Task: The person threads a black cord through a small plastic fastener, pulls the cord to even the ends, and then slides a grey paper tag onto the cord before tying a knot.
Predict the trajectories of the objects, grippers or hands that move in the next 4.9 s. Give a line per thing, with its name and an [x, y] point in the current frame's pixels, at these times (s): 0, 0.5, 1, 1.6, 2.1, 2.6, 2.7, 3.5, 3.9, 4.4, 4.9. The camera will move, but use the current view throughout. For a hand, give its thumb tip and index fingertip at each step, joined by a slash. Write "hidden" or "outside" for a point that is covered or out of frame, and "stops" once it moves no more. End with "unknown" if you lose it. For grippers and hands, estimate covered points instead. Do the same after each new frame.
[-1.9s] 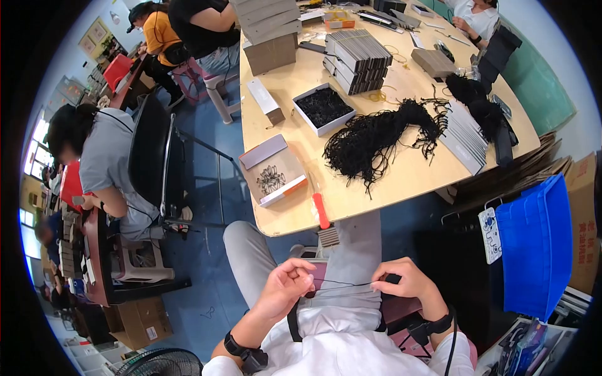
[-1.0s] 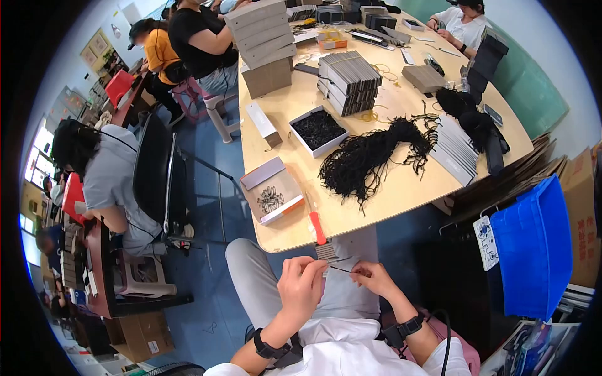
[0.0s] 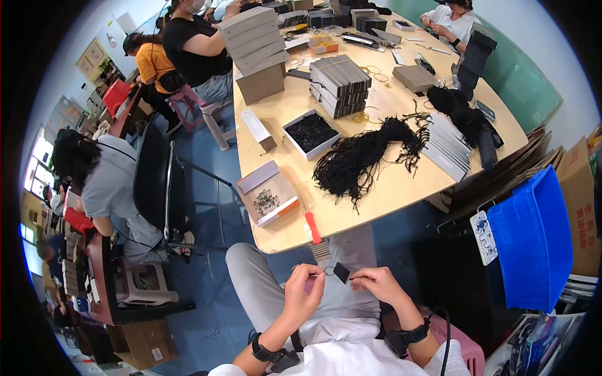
black cord: [331, 273] [339, 284] [335, 290] [337, 199] [417, 153] hidden hidden hidden hidden hidden hidden
grey paper tag: [341, 273] [354, 285] [353, 283] [381, 224] [440, 165] stops
black cord: hidden hidden hidden hidden hidden [389, 160] [374, 175] [358, 205] [360, 203] [370, 203] [360, 204]
left hand: [320, 276]/[319, 274] [338, 293]/[338, 287] [332, 294]/[339, 286] [319, 196]/[318, 182] [342, 187]/[358, 174] [279, 223]/[280, 218] [275, 225]/[276, 221] [255, 198]/[255, 194] [266, 191]/[263, 188] [264, 193]/[258, 192] [275, 189]/[276, 190]
right hand: [356, 280]/[353, 280] [342, 285]/[349, 278] [344, 294]/[343, 270] [391, 236]/[395, 229] [451, 173]/[450, 165] [391, 166]/[395, 160] [381, 170]/[385, 169] [368, 210]/[372, 205] [367, 206]/[370, 201] [379, 197]/[383, 194] [366, 203]/[369, 200]

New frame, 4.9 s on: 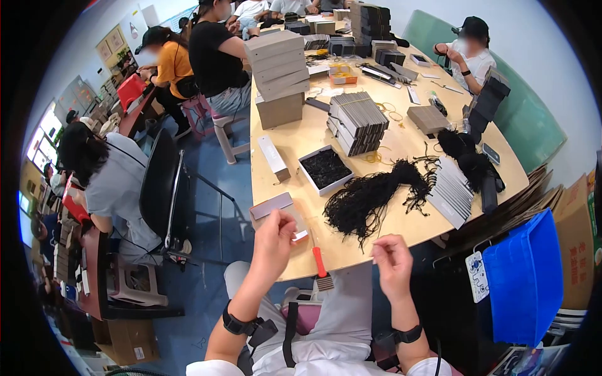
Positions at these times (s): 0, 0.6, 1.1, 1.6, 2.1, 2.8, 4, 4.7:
black cord: [369, 247] [331, 262] [338, 252] [340, 258] [341, 259] [351, 270] [332, 305] [331, 296]
small safety pin: [293, 223] [325, 259] [327, 262] [331, 269] [332, 273] [337, 282] [331, 300] [330, 293]
left hand: [290, 225]/[291, 226] [317, 261]/[307, 239] [321, 268]/[310, 246] [327, 272]/[318, 252] [326, 278]/[315, 257] [327, 290]/[316, 269] [328, 303]/[318, 274] [325, 292]/[322, 277]
right hand: [374, 247]/[377, 244] [332, 266]/[336, 250] [334, 264]/[337, 256] [335, 272]/[339, 269] [335, 273]/[338, 270] [351, 273]/[349, 275] [339, 304]/[339, 296] [339, 296]/[337, 292]

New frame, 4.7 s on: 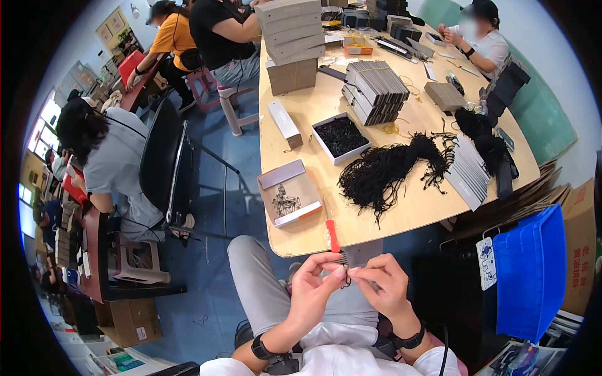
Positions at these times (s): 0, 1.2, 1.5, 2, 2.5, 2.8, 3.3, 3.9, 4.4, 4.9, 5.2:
black cord: [347, 275] [360, 285] [361, 291] [362, 290] [361, 277] [358, 275] [357, 275] [348, 287] [349, 289] [345, 284] [342, 284]
left hand: [341, 270]/[337, 254] [353, 285]/[357, 261] [356, 290]/[360, 263] [357, 289]/[370, 268] [353, 279]/[348, 274] [348, 273]/[346, 280] [354, 280]/[355, 275] [352, 288]/[353, 287] [350, 291]/[350, 291] [348, 286]/[348, 284] [347, 287]/[348, 281]
right hand: [356, 275]/[355, 271] [365, 284]/[366, 279] [366, 288]/[364, 283] [367, 290]/[367, 287] [373, 271]/[373, 270] [374, 272]/[371, 271] [366, 275]/[365, 274] [362, 284]/[360, 282] stops

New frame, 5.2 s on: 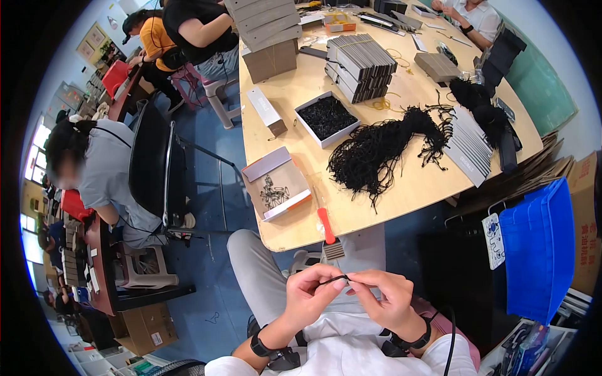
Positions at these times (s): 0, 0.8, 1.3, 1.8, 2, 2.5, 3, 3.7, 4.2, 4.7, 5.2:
black cord: [337, 279] [335, 273] [329, 273] [331, 274] [331, 273] [329, 278] [341, 276] [343, 277] [344, 276] [351, 275] [352, 289]
left hand: [342, 283]/[343, 275] [337, 272]/[334, 268] [340, 273]/[344, 268] [340, 274]/[344, 269] [342, 274]/[346, 269] [339, 276]/[343, 275] [339, 279]/[343, 276] [342, 279]/[344, 278] [341, 276]/[346, 273] [346, 276]/[355, 274] [341, 285]/[344, 274]
right hand: [355, 282]/[354, 275] [351, 270]/[356, 265] [353, 271]/[355, 265] [356, 274]/[351, 265] [359, 271]/[354, 264] [358, 275]/[355, 268] [354, 280]/[349, 269] [356, 279]/[356, 275] [357, 278]/[358, 268] [356, 277]/[358, 270] [366, 288]/[367, 284]

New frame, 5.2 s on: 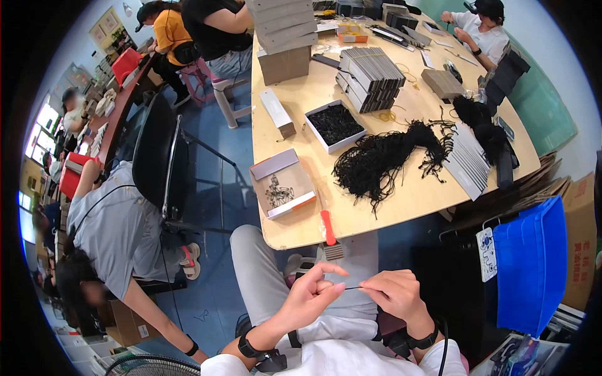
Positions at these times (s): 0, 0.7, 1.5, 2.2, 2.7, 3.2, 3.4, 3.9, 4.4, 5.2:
black cord: [351, 289] [345, 292] [344, 285] [343, 277] [341, 279] [352, 263] [349, 263] [348, 273] [349, 274] [359, 297]
grey paper tag: hidden hidden hidden [334, 258] [334, 258] [334, 258] [334, 258] [348, 260] [340, 268] [353, 280]
left hand: [341, 284]/[343, 273] [351, 294]/[354, 285] [345, 287]/[345, 281] [319, 277]/[317, 266] [307, 274]/[309, 263] [327, 269]/[325, 260] [325, 268]/[328, 262] [333, 278]/[333, 273] [334, 274]/[334, 271] [353, 308]/[356, 305]
right hand: [364, 288]/[365, 284] [358, 299]/[366, 285] [364, 282]/[364, 277] [368, 280]/[369, 276] [374, 279]/[374, 277] [381, 260]/[381, 259] [365, 264]/[366, 262] [358, 275]/[358, 274] [358, 280]/[358, 278] [363, 301]/[371, 296]

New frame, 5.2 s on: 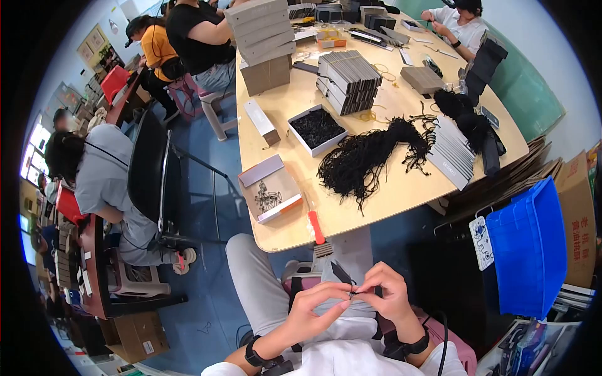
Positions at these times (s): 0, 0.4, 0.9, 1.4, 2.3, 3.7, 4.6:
black cord: [352, 292] [347, 291] [349, 277] [350, 277] [423, 159] hidden hidden
grey paper tag: [341, 274] [361, 290] [362, 286] [358, 290] [448, 162] hidden hidden
left hand: [346, 303]/[348, 300] [341, 300]/[344, 292] [324, 295]/[346, 282] [353, 285]/[351, 264] [419, 208]/[415, 195] [312, 244]/[315, 234] [266, 193]/[265, 189]
right hand: [356, 295]/[362, 290] [350, 290]/[360, 284] [342, 297]/[347, 271] [338, 291]/[343, 267] [452, 171]/[454, 161] [432, 162]/[433, 154] [321, 271]/[322, 268]

